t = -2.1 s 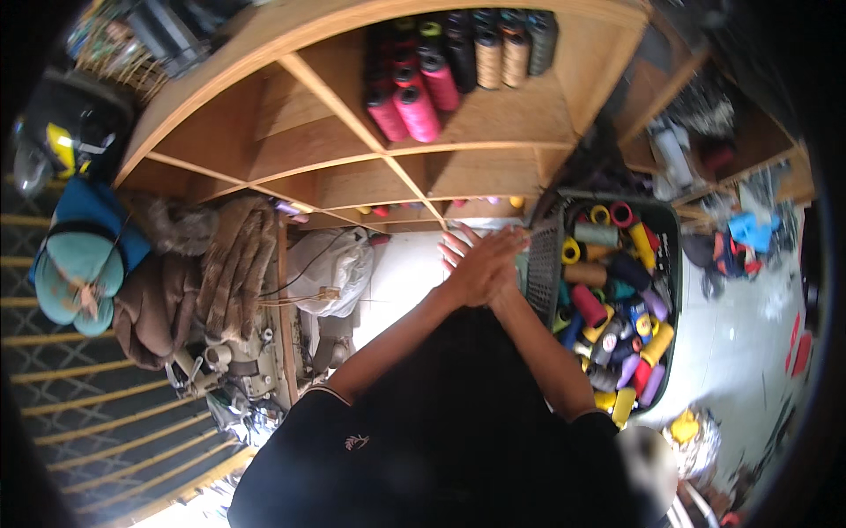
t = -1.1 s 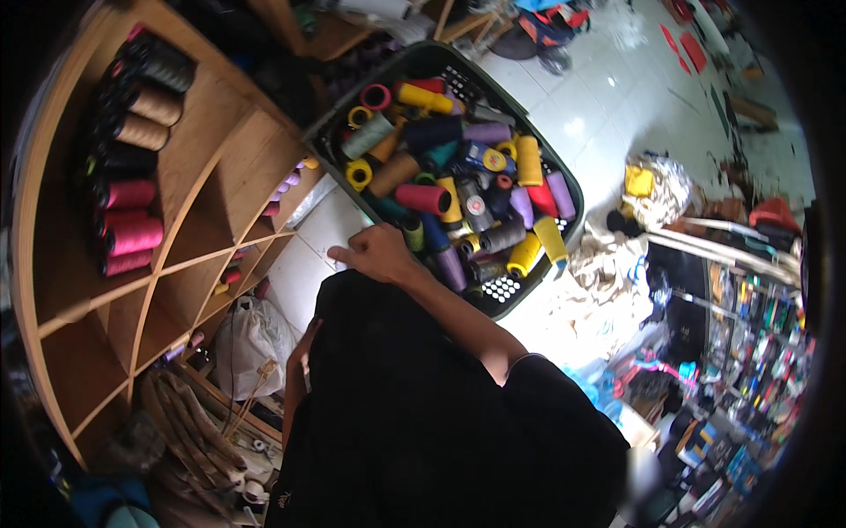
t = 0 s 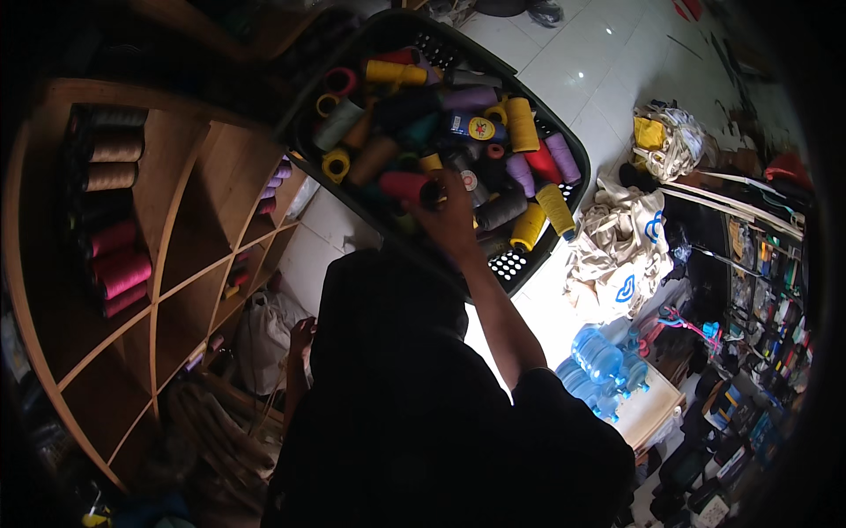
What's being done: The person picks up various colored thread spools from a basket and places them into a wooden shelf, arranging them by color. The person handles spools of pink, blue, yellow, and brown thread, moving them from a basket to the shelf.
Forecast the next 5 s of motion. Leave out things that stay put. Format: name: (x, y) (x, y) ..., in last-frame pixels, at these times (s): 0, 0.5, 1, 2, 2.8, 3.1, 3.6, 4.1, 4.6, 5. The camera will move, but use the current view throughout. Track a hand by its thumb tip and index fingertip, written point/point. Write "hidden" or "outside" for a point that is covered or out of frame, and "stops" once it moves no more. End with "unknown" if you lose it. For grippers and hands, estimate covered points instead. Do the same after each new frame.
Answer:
yellow thread spool with dark core: (431, 164) (431, 164) (421, 184) (431, 201) stops
yellow thread spool with blue core: (555, 210) (555, 210) (555, 210) (546, 202) (427, 170) (436, 179) stops
pinkish-red thread spool: (407, 187) (385, 206) stops
light purple thread spool: (562, 157) (562, 157) (562, 157) (562, 157) (562, 157) (562, 157) (550, 156) (560, 141) (440, 140) (448, 144)
right hand: (409, 207)/(425, 177) (415, 179)/(438, 151) (412, 193)/(424, 163) (543, 218)/(560, 195) (429, 186)/(444, 165) (530, 187)/(550, 173) (543, 178)/(562, 161) (569, 166)/(573, 157) (459, 169)/(469, 145) (451, 207)/(464, 182)

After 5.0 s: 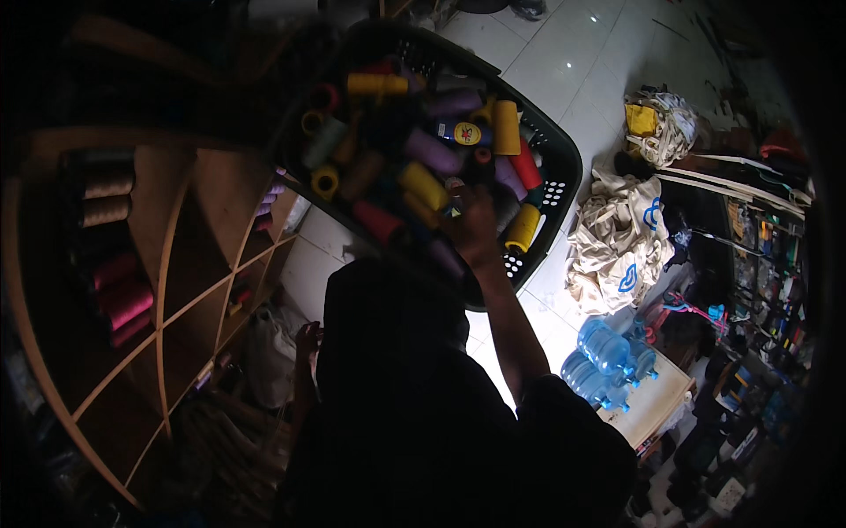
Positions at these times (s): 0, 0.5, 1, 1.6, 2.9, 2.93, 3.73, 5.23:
blue thread spool: hidden hidden (420, 247) hidden (214, 291) (208, 297) (166, 365) (182, 362)
left hand: (318, 323)/(320, 320) (316, 321)/(316, 318) (318, 321)/(319, 318) (327, 312)/(331, 312) (218, 319)/(229, 273) (209, 325)/(222, 278) (156, 394)/(169, 347) (188, 373)/(176, 356)
right hand: (444, 214)/(455, 189) (460, 223)/(471, 209) (411, 241)/(438, 233) (419, 235)/(438, 223) (270, 319)/(253, 274) (264, 321)/(245, 277) (180, 370)/(191, 364) (195, 348)/(198, 342)

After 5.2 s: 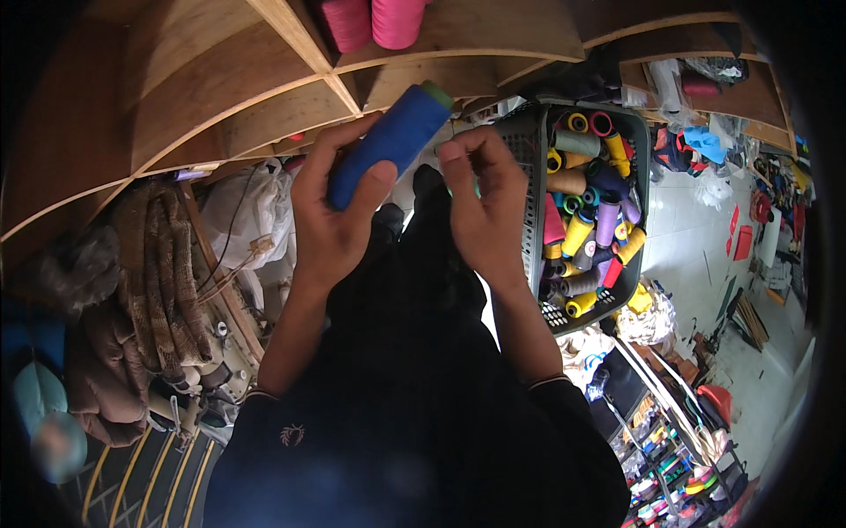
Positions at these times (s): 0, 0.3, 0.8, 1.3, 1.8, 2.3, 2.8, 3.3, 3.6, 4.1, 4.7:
blue thread spool: (390, 145) (388, 141) (400, 151) (393, 136) (406, 128) (402, 114) (460, 147) (523, 121) (556, 50) outside outside
left hand: (394, 166)/(373, 126) (389, 166)/(364, 124) (406, 180)/(376, 141) (398, 175)/(360, 131) (407, 174)/(362, 127) (394, 162)/(358, 96) (429, 184)/(417, 122) (491, 162)/(490, 108) (524, 79)/(524, 40) (526, 16)/outside (519, 17)/outside
right hand: (435, 155)/(442, 155) (436, 169)/(452, 135) (435, 169)/(435, 141) (434, 163)/(446, 155) (444, 148)/(454, 142) (442, 152)/(454, 104) (460, 172)/(472, 114) (493, 140)/(512, 109) (525, 73)/(548, 54) outside outside

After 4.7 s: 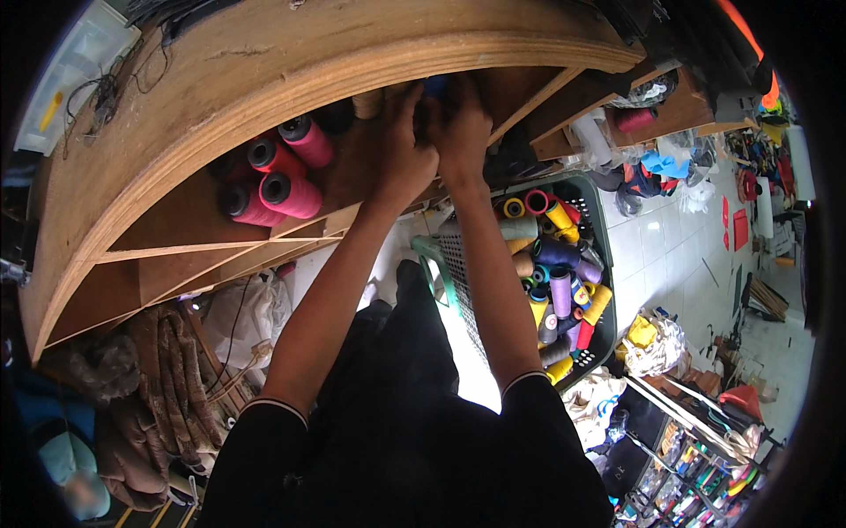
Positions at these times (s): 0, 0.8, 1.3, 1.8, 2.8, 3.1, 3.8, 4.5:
yellow thread spool with dark core: (515, 327) (515, 327) (515, 327) (515, 327) (515, 327) (515, 327) (515, 327) (503, 312)
yellow thread spool with blue core: (538, 312) (538, 312) (538, 312) (538, 312) (537, 312) (547, 323) (600, 343) (600, 343)
left hand: (421, 134)/(420, 87) (406, 331)/(414, 281) (341, 276)/(369, 272) (347, 300)/(336, 288) (330, 327)/(330, 325) (324, 333)/(322, 332) (328, 324)/(324, 322) (338, 331)/(335, 327)
right hand: (433, 98)/(447, 80) (414, 264)/(353, 261) (356, 341)/(363, 290) (506, 330)/(516, 322) (509, 310)/(533, 295) (536, 334)/(558, 338) (571, 348)/(588, 352) (498, 322)/(513, 308)

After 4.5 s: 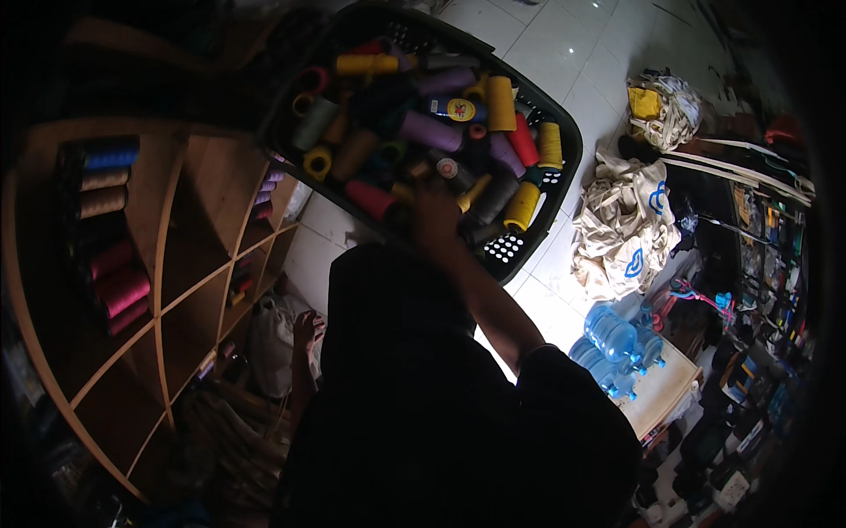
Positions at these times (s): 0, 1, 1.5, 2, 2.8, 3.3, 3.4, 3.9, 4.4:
yellow thread spool with dark core: (406, 194) (294, 260) (296, 257) (294, 256) (279, 263) (299, 250) (303, 245) (380, 184) (394, 183)
pinkish-red thread spool: (370, 199) (371, 197) (534, 152) (534, 160) stops
left hand: (313, 312)/(314, 310) (280, 259)/(281, 250) (279, 258)/(281, 249) (280, 257)/(284, 246) (269, 277)/(267, 253) (296, 263)/(296, 246) (304, 258)/(299, 242) (302, 261)/(291, 244) (298, 278)/(296, 274)
right hand: (418, 205)/(421, 180) (375, 211)/(388, 179) (539, 170)/(552, 167) (460, 179)/(489, 160) (297, 300)/(300, 259) (313, 287)/(317, 247) (314, 280)/(319, 241) (381, 209)/(394, 179) (405, 202)/(411, 177)

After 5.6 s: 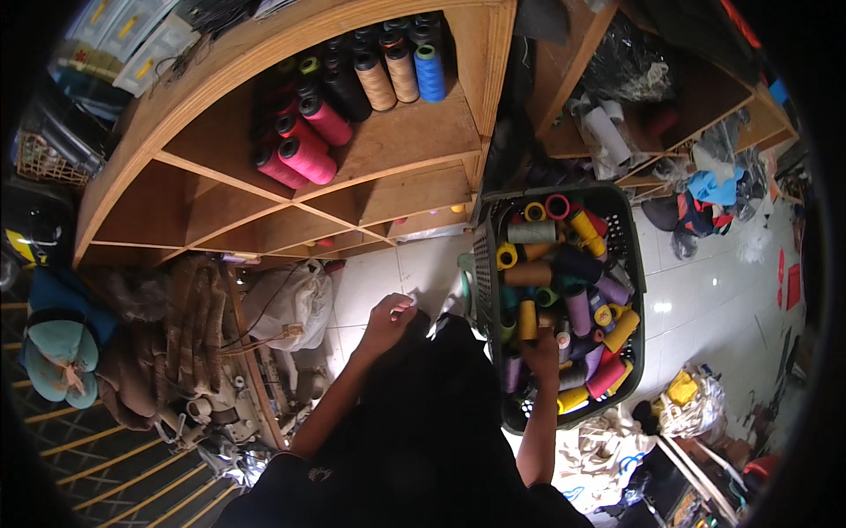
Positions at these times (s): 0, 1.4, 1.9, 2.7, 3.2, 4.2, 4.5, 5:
yellow thread spool with dark core: (527, 319) (369, 119) (357, 116) stops
yellow thread spool with green core: (587, 232) (587, 232) (587, 232) (587, 232) (587, 232) (594, 224) (466, 243) (390, 210)
left hand: (414, 310)/(410, 303) (383, 173)/(357, 145) (386, 158)/(357, 137) (440, 262)/(434, 197) (372, 235)/(428, 244) (377, 242)/(379, 243) (437, 262)/(447, 217) (399, 241)/(374, 216)
right hand: (519, 342)/(539, 323) (371, 144)/(384, 116) (366, 142)/(383, 110) (430, 207)/(388, 206) (394, 274)/(404, 239) (596, 239)/(614, 236) (497, 255)/(511, 223) (392, 231)/(414, 213)

